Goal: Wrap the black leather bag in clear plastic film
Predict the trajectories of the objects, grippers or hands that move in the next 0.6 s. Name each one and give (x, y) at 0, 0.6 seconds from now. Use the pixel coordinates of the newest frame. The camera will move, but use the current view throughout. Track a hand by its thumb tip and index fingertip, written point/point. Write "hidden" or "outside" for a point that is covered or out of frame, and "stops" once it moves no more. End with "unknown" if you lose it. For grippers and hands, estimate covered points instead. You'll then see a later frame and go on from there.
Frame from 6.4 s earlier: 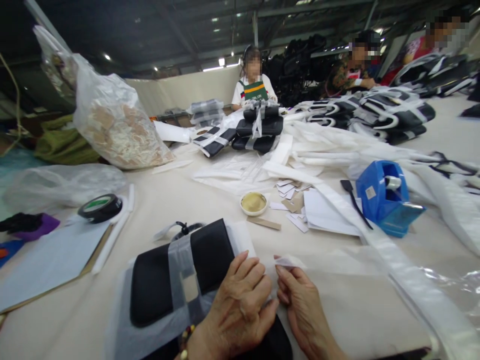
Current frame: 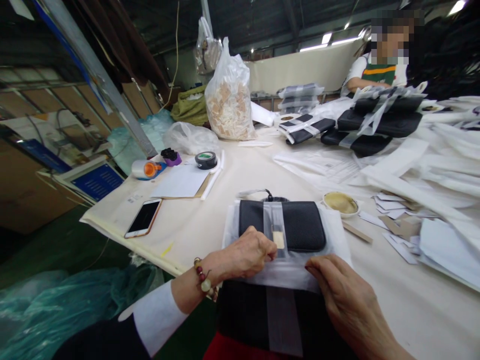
left hand: (264, 257)/(266, 266) (254, 263)/(259, 271)

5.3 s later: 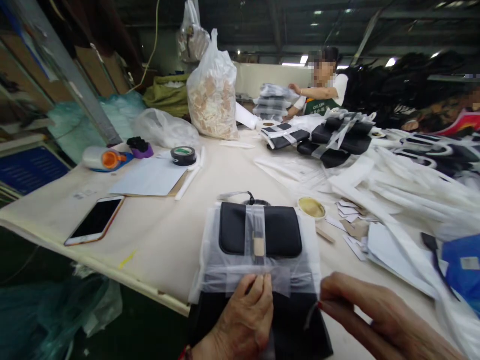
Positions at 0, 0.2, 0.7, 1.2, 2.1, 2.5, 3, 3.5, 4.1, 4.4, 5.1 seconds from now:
small piece of clear tape: (311, 316) (289, 283) (296, 280) (304, 278) (303, 281) (303, 281) (302, 274) stops
left hand: (270, 313)/(274, 292) (271, 313)/(275, 292) (269, 312)/(275, 292) (269, 311)/(276, 290) (266, 311)/(278, 284) (267, 310)/(278, 281) (265, 311)/(278, 288) (262, 309)/(278, 288) (263, 294)/(274, 283) (266, 293)/(275, 285) (265, 290)/(274, 286)
right hand: (312, 298)/(312, 303) (290, 273)/(297, 287) (292, 269)/(303, 268) (314, 286)/(315, 278) (304, 313)/(293, 297) (305, 310)/(293, 296) (294, 302)/(277, 276) (301, 312)/(283, 289) (309, 322)/(295, 300) (305, 321)/(287, 300) (288, 297)/(277, 293)

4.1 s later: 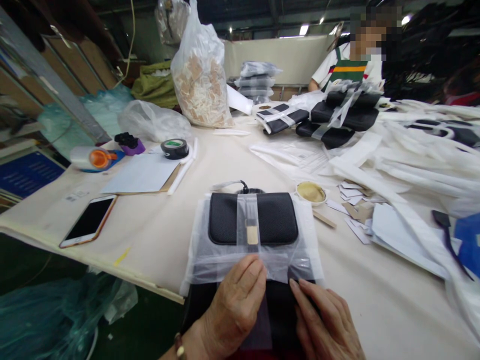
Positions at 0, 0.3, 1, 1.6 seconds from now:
left hand: (257, 286)/(269, 273) (259, 284)/(270, 275) (259, 281)/(268, 277) (263, 281)/(274, 287)
right hand: (307, 310)/(292, 290) (303, 309)/(284, 290) (282, 288)/(273, 283) (268, 277)/(267, 296)

